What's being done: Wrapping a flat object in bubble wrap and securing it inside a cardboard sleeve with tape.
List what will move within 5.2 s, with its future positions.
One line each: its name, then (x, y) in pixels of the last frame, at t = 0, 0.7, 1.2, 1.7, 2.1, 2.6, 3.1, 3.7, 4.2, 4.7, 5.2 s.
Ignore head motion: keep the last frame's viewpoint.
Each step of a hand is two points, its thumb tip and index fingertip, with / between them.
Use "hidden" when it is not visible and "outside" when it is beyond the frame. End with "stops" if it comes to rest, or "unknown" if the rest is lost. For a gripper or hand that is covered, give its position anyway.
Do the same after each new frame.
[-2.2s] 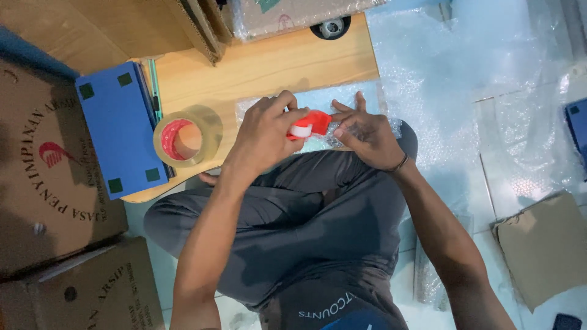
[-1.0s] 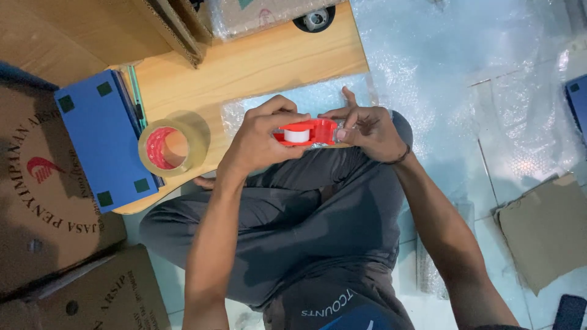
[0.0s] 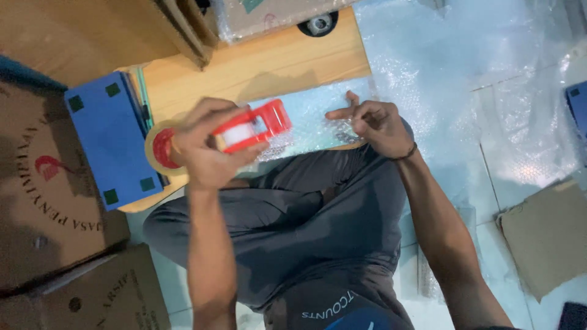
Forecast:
red tape dispenser: (252, 127) (200, 87) (184, 95) stops
light blue flat object in bubble wrap: (305, 123) (309, 119) (310, 120) (313, 120) (312, 123) (312, 116) (313, 115) (313, 119) (314, 122) (310, 121) (315, 126)
left hand: (267, 146)/(246, 112) (221, 103)/(209, 78) (332, 119)/(337, 125) (274, 114)/(278, 126) (279, 118)/(279, 120) (315, 136)/(317, 140) (316, 134)/(318, 138) (317, 133)/(321, 131) (313, 130)/(296, 133) (314, 135)/(297, 138) (303, 171)/(288, 145)
right hand: (351, 124)/(356, 130) (346, 130)/(344, 123) (336, 139)/(336, 127) (317, 147)/(323, 116) (322, 150)/(321, 122) (317, 139)/(320, 120) (313, 137)/(322, 119) (315, 136)/(322, 123) (312, 137)/(320, 123) (309, 159)/(321, 124) (343, 149)/(327, 133)

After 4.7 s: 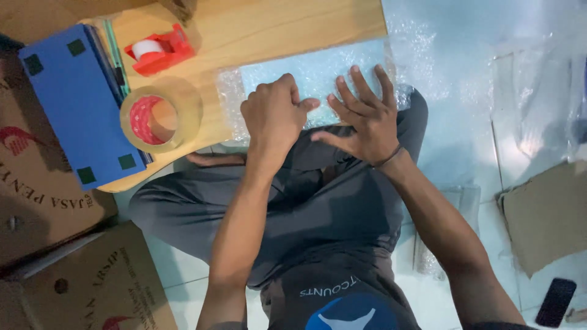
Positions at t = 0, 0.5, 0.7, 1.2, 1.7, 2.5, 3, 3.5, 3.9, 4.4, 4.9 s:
light blue flat object in bubble wrap: (310, 89) (310, 96) (312, 96) (314, 106) (325, 121) (311, 87) (310, 94) (314, 88) (311, 84) (313, 83) (289, 88)
left hand: (313, 105)/(295, 108) (299, 145)/(284, 115) (275, 138)/(281, 122) (268, 141)/(278, 132) (272, 158)/(277, 145) (263, 122)/(264, 118) (267, 131)/(257, 119) (309, 104)/(293, 74) (292, 90)/(263, 59) (312, 84)/(281, 50) (257, 118)/(217, 104)
right hand: (307, 132)/(322, 93) (343, 123)/(328, 103) (369, 111)/(357, 91) (388, 114)/(372, 101) (394, 125)/(385, 114) (384, 100)/(377, 81) (371, 117)/(377, 92) (345, 87)/(364, 44) (354, 80)/(363, 41) (334, 65)/(358, 20) (288, 60)/(285, 18)

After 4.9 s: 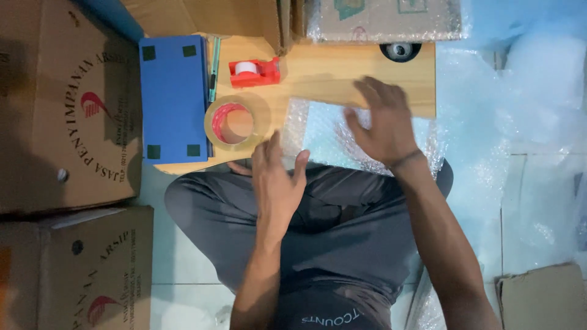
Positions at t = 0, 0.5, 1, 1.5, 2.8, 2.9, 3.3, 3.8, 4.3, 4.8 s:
light blue flat object in bubble wrap: (360, 138) (350, 144) (353, 137) (327, 144) stops
creased brown cardboard sheet: hidden (179, 8) (179, 8) (179, 8) outside outside (212, 89) (340, 125) (332, 138) (331, 157)
left hand: (309, 152)/(278, 131) (298, 158)/(301, 161) (290, 157)/(302, 165) (183, 114)/(185, 117) outside outside (91, 70)/(72, 31) (272, 138)/(263, 114) (250, 137)/(232, 111) (254, 140)/(240, 116)
right hand: (346, 115)/(354, 83) (300, 116)/(275, 88) (300, 79)/(306, 67) (284, 17)/(287, 10) outside outside (382, 21)/outside (422, 121)/(421, 102) (448, 145)/(385, 143) (400, 213)/(380, 147)

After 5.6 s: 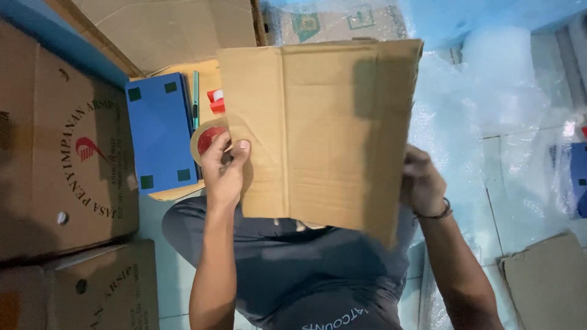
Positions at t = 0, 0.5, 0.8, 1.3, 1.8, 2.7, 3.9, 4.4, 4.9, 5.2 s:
light blue flat object in bubble wrap: (293, 124) (293, 124) (293, 124) (345, 135) (328, 162) (356, 129) (351, 129) (355, 129) (353, 124) (346, 122)
creased brown cardboard sheet: (319, 136) (364, 137) (450, 100) (452, 91) (439, 89) (347, 80) (341, 92) (343, 96) (345, 96) (341, 102)
left hand: (244, 142)/(240, 128) (284, 143)/(276, 122) (305, 157)/(301, 138) (336, 167)/(351, 116) (315, 199)/(336, 143) (330, 178)/(352, 111) (338, 167)/(350, 124) (344, 175)/(340, 137) (316, 163)/(325, 154) (317, 155)/(320, 151)
right hand: (404, 167)/(387, 154) (430, 152)/(422, 145) (499, 144)/(495, 140) (475, 144)/(472, 134) (464, 133)/(463, 123) (356, 184)/(347, 181) (359, 184)/(372, 139) (367, 180)/(373, 141) (364, 171)/(374, 146) (364, 156)/(377, 147)

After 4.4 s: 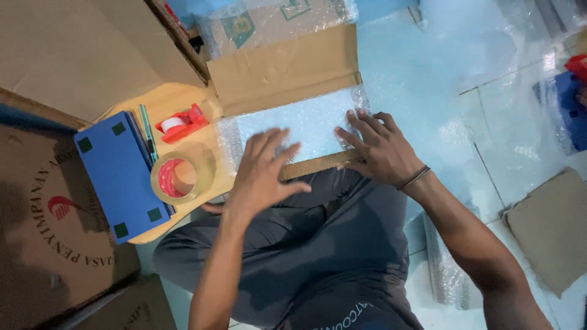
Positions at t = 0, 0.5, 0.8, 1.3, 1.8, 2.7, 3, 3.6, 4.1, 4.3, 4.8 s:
light blue flat object in bubble wrap: (295, 130) (295, 127) (290, 125) (293, 123) (305, 115) (293, 105) (289, 106) (298, 114) (229, 101) (229, 103) (225, 114)
creased brown cardboard sheet: (289, 90) (290, 90) (288, 96) (290, 94) (303, 88) (293, 84) (302, 97) (305, 105) (303, 108) (303, 107) (300, 113)
left hand: (312, 172)/(297, 133) (282, 167)/(288, 155) (280, 159)/(283, 153) (283, 158)/(277, 147) (276, 155)/(276, 96) (277, 139)/(266, 102) (284, 128)/(262, 120) (282, 123)/(281, 105) (281, 115)/(282, 109) (279, 113)/(279, 109) (290, 122)/(276, 102)
right hand: (342, 166)/(334, 126) (334, 159)/(336, 131) (328, 144)/(340, 130) (325, 150)/(336, 118) (337, 150)/(334, 80) (295, 118)/(297, 65) (304, 140)/(305, 86) (303, 134)/(313, 108) (300, 130)/(311, 109) (300, 151)/(305, 87) (301, 136)/(298, 100)

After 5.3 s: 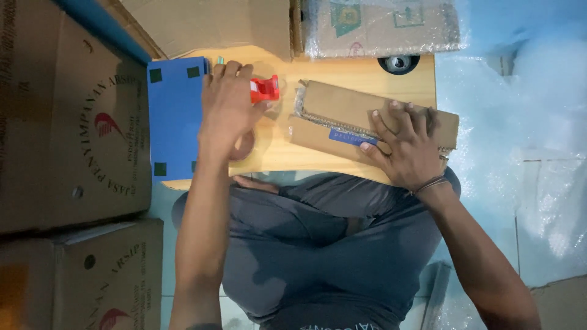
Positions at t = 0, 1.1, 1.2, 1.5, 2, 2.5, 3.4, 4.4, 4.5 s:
red tape dispenser: (260, 89) (359, 125) (358, 125) (357, 126) (360, 125) (358, 126) (344, 125) (314, 105) (304, 103)
light blue flat object in bubble wrap: (339, 126) (298, 103) (297, 101) (296, 101) (391, 145) (395, 146) (386, 143) (370, 145) (370, 142)
creased brown cardboard sheet: (369, 126) (369, 135) (369, 136) (369, 138) (370, 139) (370, 139) (374, 134) (373, 131) (374, 128)
left hand: (264, 103)/(249, 72) (360, 139)/(358, 114) (359, 139)/(359, 113) (357, 142)/(360, 116) (358, 139)/(357, 114) (360, 140)/(355, 116) (353, 142)/(340, 113) (330, 110)/(304, 92) (320, 108)/(291, 91)
right hand: (364, 147)/(374, 114) (371, 139)/(374, 111) (375, 136)/(372, 114) (379, 128)/(376, 118) (404, 118)/(396, 133) (423, 114)/(421, 135) (407, 124)/(411, 132) (425, 124)/(418, 129) (421, 124)/(418, 123)

